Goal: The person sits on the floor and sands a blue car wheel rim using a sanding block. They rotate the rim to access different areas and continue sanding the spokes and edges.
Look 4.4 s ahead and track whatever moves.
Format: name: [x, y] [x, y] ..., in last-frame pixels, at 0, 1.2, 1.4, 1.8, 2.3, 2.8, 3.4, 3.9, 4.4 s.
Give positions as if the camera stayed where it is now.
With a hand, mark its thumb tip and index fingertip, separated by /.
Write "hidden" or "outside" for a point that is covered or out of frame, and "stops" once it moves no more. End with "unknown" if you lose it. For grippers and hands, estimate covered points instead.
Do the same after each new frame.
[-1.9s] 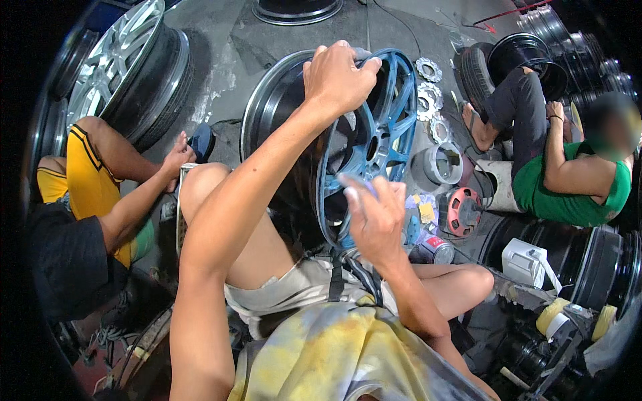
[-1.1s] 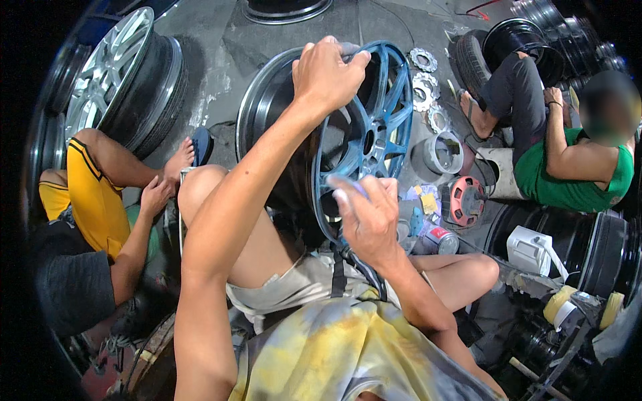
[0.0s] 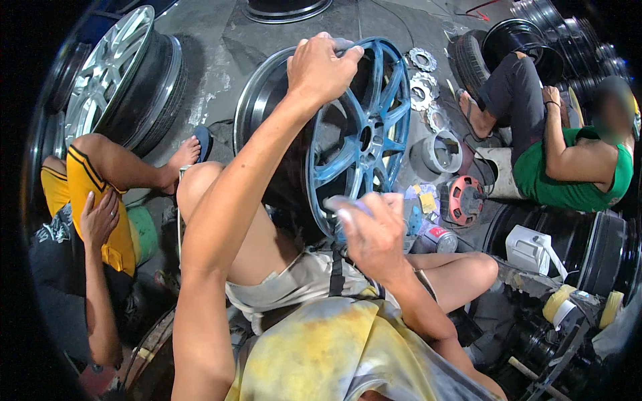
small purple sanding block: [348, 205] [349, 178] [343, 179] [351, 171] [345, 182] [350, 181] [349, 183] [342, 186] [357, 179]
right hand: [346, 207]/[340, 198] [349, 193]/[338, 179] [347, 195]/[334, 178] [349, 191]/[339, 176] [342, 190]/[337, 174] [342, 188]/[343, 171] [335, 192]/[337, 175] [331, 197]/[333, 178] [344, 187]/[349, 169]

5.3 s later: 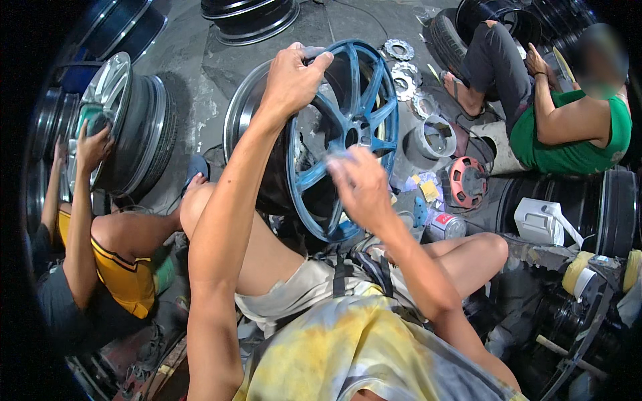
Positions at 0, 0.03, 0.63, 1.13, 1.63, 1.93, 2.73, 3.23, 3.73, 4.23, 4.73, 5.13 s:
small purple sanding block: [341, 157] [326, 165] [387, 142] [402, 139] [393, 178] [390, 182] [375, 194] [371, 167] [371, 182] [366, 170] [371, 176] [367, 168]
left hand: [329, 56]/[319, 58] [329, 57]/[320, 58] [328, 54]/[319, 54] [336, 53]/[327, 51] [333, 51]/[327, 48] [320, 47]/[315, 46] [323, 39]/[319, 44] [321, 37]/[318, 45] [312, 42]/[306, 43] [311, 37]/[305, 38] [314, 39]/[307, 39] [308, 39]/[305, 40]
right hand: [325, 172]/[323, 159] [322, 175]/[320, 162] [382, 143]/[386, 134] [394, 142]/[403, 138] [393, 174]/[395, 169] [386, 179]/[387, 172] [364, 186]/[374, 189] [360, 160]/[366, 167] [360, 177]/[368, 183] [357, 169]/[366, 173] [359, 171]/[368, 176] [355, 163]/[363, 170]

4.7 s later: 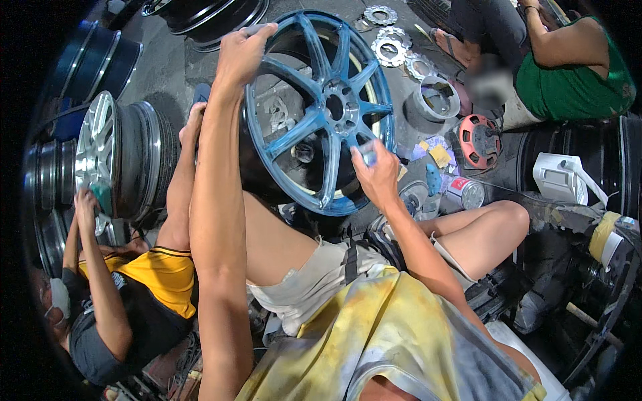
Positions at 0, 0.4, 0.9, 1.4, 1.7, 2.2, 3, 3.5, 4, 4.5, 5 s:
small purple sanding block: [368, 153] [363, 146] [372, 152] [375, 161] [375, 160] [379, 179] [378, 162] [374, 157] [379, 164] [400, 184] [382, 163]
left hand: [273, 28]/[270, 30] [267, 30]/[267, 31] [278, 29]/[281, 34] [279, 27]/[281, 29] [280, 27]/[276, 27] [271, 32]/[273, 43] [276, 26]/[277, 30] [277, 26]/[278, 32] [286, 17]/[282, 30] [283, 19]/[281, 28] [267, 64]/[242, 77]
right hand: [355, 151]/[366, 154] [349, 143]/[359, 148] [357, 147]/[366, 150] [359, 154]/[370, 156] [360, 156]/[371, 159] [365, 177]/[375, 181] [363, 157]/[372, 162] [359, 155]/[369, 158] [365, 161]/[377, 163] [385, 183]/[397, 182] [382, 155]/[380, 159]

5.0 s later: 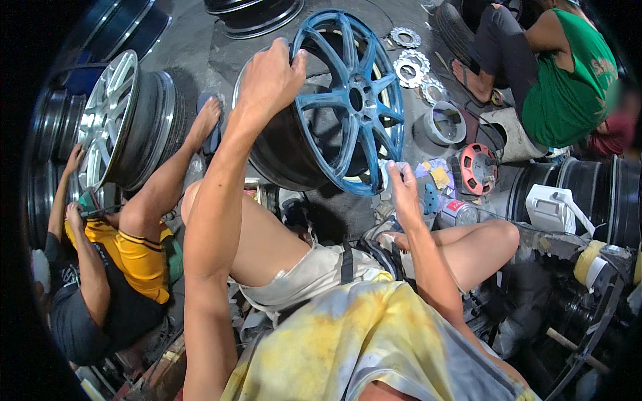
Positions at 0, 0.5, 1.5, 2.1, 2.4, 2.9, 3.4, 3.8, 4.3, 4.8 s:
small purple sanding block: [389, 171] [379, 141] [359, 129] [361, 121] [362, 130] [363, 115] [379, 115] [395, 118] [354, 139] [361, 135]
left hand: [309, 54]/[281, 60] [322, 31]/[305, 38] [327, 35]/[312, 31] [328, 36]/[312, 32] [331, 37]/[316, 32] [339, 33]/[324, 32] [344, 34]/[328, 27] [333, 32]/[319, 26] [336, 34]/[321, 33] [341, 34]/[326, 31]
right hand: [391, 164]/[387, 168] [376, 132]/[379, 128] [357, 133]/[351, 120] [358, 134]/[356, 120] [360, 132]/[358, 120] [365, 121]/[360, 109] [375, 128]/[378, 120] [392, 123]/[397, 120] [353, 139]/[354, 133] [353, 136]/[355, 132]

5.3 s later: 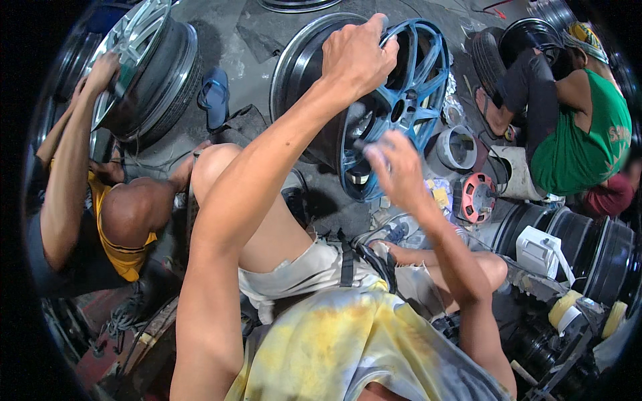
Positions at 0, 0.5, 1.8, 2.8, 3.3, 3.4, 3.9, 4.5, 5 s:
blue car wheel rim: [367, 107] [372, 108] [376, 97] [386, 106] [371, 108] [378, 97] [380, 96] [386, 96] [385, 93]
small purple sanding block: [369, 148] [362, 159] [397, 141] [409, 133] outside outside [414, 1] [429, 5] [418, 1]
left hand: [394, 38]/[379, 27] [397, 41]/[383, 27] [400, 29]/[384, 22] [421, 43]/[406, 27] [474, 95]/[456, 69] [514, 240]/[523, 223] [557, 219]/[552, 204] [575, 212]/[568, 198] [407, 82]/[360, 85]
right hand: [370, 154]/[369, 146] [361, 160]/[362, 159] [391, 140]/[393, 132] [405, 133]/[405, 131] outside outside outside/[418, 6] outside/[432, 10] outside/[426, 6]

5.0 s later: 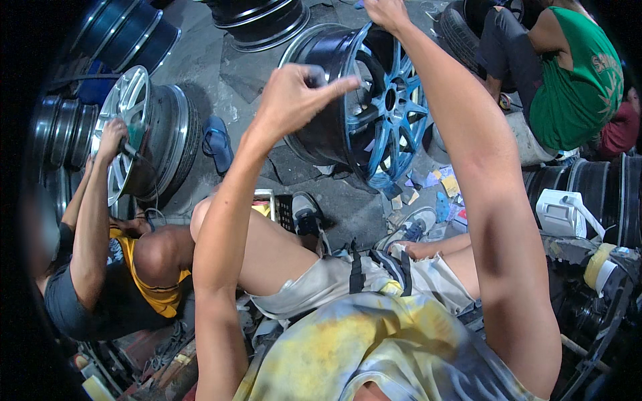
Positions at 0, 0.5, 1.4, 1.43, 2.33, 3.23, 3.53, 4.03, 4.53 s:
blue car wheel rim: [361, 100] [354, 100] [346, 92] [348, 92] [354, 95] [354, 101] [351, 101] [351, 103] [359, 101]
small purple sanding block: [359, 4] [371, 40] [394, 133] [398, 151] [378, 169] [388, 171] [377, 161] [398, 184] hidden
left hand: [353, 86]/[315, 103] [336, 126]/[320, 128] [307, 35]/[309, 33] [308, 35]/[310, 32] [320, 39]/[318, 38] [333, 37]/[328, 37] [329, 36]/[322, 40] [333, 39]/[328, 35] [329, 37]/[323, 32]
right hand: outside/[369, 5] outside/[349, 2] [390, 128]/[385, 127] [390, 144]/[386, 141] [373, 177]/[373, 170] [389, 178]/[388, 171] [377, 169]/[373, 158] [396, 187]/[398, 182] [417, 199]/[417, 201]

